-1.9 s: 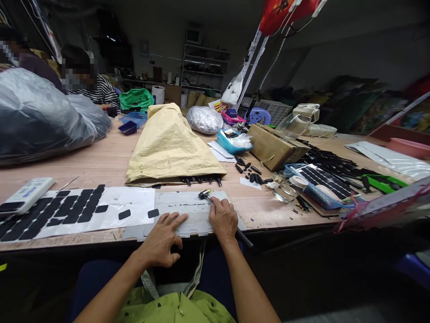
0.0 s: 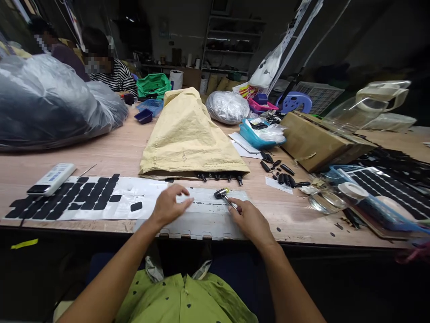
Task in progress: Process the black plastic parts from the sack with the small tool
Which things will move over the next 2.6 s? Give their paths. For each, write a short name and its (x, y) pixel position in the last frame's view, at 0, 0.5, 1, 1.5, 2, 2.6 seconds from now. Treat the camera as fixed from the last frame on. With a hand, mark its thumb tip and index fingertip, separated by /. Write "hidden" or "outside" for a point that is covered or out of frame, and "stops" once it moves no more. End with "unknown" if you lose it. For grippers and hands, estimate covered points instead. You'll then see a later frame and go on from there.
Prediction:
yellow woven sack: (189, 138) (190, 134) (191, 130) (195, 131) (195, 130) (191, 132)
left hand: (191, 199)/(189, 197) (191, 156)/(189, 162) (197, 125)/(196, 129) (197, 118)/(196, 122) (195, 111)/(194, 113) (185, 149)/(175, 126)
right hand: (231, 206)/(228, 200) (237, 180)/(237, 176) (224, 172)/(222, 166) (230, 175)/(226, 164) (226, 184)/(223, 179) (217, 176)/(217, 176)

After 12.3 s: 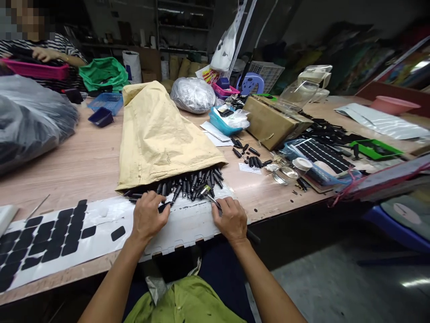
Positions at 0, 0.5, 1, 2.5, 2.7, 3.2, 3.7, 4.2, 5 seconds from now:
small hammer with yellow tip and black handle: (230, 215) (229, 215) (229, 219) (230, 217) (230, 218) (230, 217) (230, 217) (231, 215) (228, 232)
black tapered plastic part: (163, 206) (182, 214) (179, 213) (179, 213) (179, 213) (179, 213) (179, 213) (180, 211) (187, 213)
left hand: (167, 203)/(166, 201) (182, 217)/(181, 212) (151, 233)/(149, 221) (115, 223)/(103, 215) (125, 222)/(115, 211) (104, 210)/(106, 213) (100, 205)/(100, 216) (183, 213)/(179, 205) (189, 218)/(188, 213)
right hand: (216, 204)/(217, 203) (217, 205)/(217, 204) (216, 205)/(218, 205) (216, 205)/(218, 205) (215, 205)/(218, 205) (216, 204)/(218, 205) (216, 204)/(218, 205) (216, 205)/(217, 205) (215, 223)/(213, 215)

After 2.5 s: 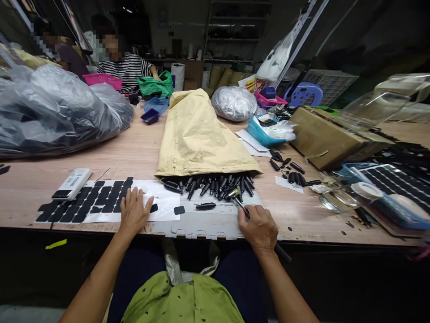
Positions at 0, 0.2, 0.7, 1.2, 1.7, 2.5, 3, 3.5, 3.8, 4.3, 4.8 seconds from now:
small hammer with yellow tip and black handle: (257, 224) (257, 226) (256, 224) (255, 224) (255, 223) (250, 235) (246, 243) (253, 235) (257, 218) stops
left hand: (151, 199)/(142, 191) (158, 201)/(151, 190) (145, 187)/(144, 190) (142, 183)/(140, 191) (209, 207)/(206, 199) (213, 213)/(212, 209) (214, 213)/(214, 207) (212, 213)/(213, 208) (212, 209)/(211, 207) (192, 255)/(196, 249) (205, 227)/(205, 228)
right hand: (243, 209)/(245, 209) (242, 208)/(245, 210) (243, 208)/(245, 209) (244, 208)/(244, 210) (243, 208)/(244, 209) (241, 223)/(239, 216) (239, 227)/(232, 212) (244, 220)/(237, 205) (247, 211)/(236, 203) (245, 210)/(239, 204) (244, 211)/(239, 205)

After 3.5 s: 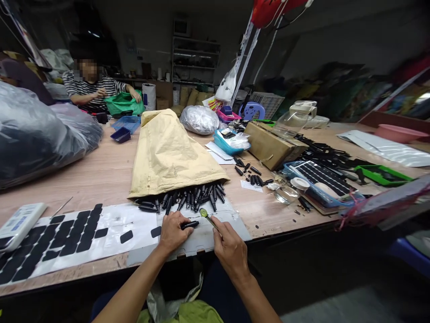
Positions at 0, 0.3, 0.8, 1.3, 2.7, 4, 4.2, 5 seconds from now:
small hammer with yellow tip and black handle: (230, 242) (232, 224) (233, 223) (233, 224) (235, 229) (219, 255) (227, 243) (235, 231)
black tapered plastic part: hidden hidden hidden hidden (188, 225) (186, 227) (189, 227) (180, 279)
left hand: (191, 228)/(192, 222) (190, 224)/(190, 222) (176, 280)/(180, 272) (184, 245)/(185, 246) (188, 229)/(189, 223) (190, 227)/(192, 223) (190, 229)/(190, 224) (180, 283)/(182, 281)
right hand: (219, 229)/(211, 216) (222, 219)/(211, 213) (220, 219)/(214, 214) (219, 219)/(215, 215) (223, 223)/(218, 216) (206, 239)/(199, 226) (216, 230)/(211, 220) (220, 222)/(217, 214)

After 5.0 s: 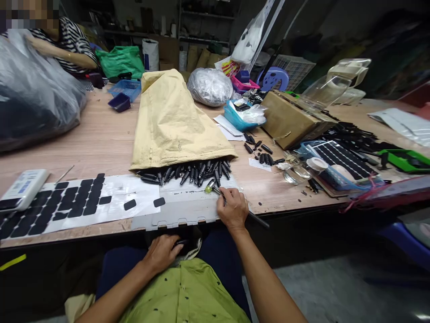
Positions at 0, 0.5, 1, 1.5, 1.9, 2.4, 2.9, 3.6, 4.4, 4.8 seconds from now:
small hammer with yellow tip and black handle: (237, 205) (237, 206) (237, 206) (237, 209) (224, 216) (220, 217) (238, 207) stops
black tapered plastic part: hidden (167, 174) (186, 194) (189, 196) (189, 195) (188, 196) (189, 197) (197, 216) hidden hidden
left hand: (180, 245)/(182, 244) (171, 176)/(167, 175) (184, 197)/(183, 194) (189, 199)/(189, 194) (190, 198)/(190, 194) (190, 199)/(190, 194) (189, 199)/(190, 194) (196, 221)/(198, 216) (170, 241)/(169, 248) (191, 210)/(191, 210)
right hand: (223, 197)/(220, 189) (222, 197)/(220, 189) (222, 197)/(220, 189) (222, 195)/(220, 191) (212, 203)/(207, 192) (208, 203)/(201, 192) (221, 197)/(218, 192) stops

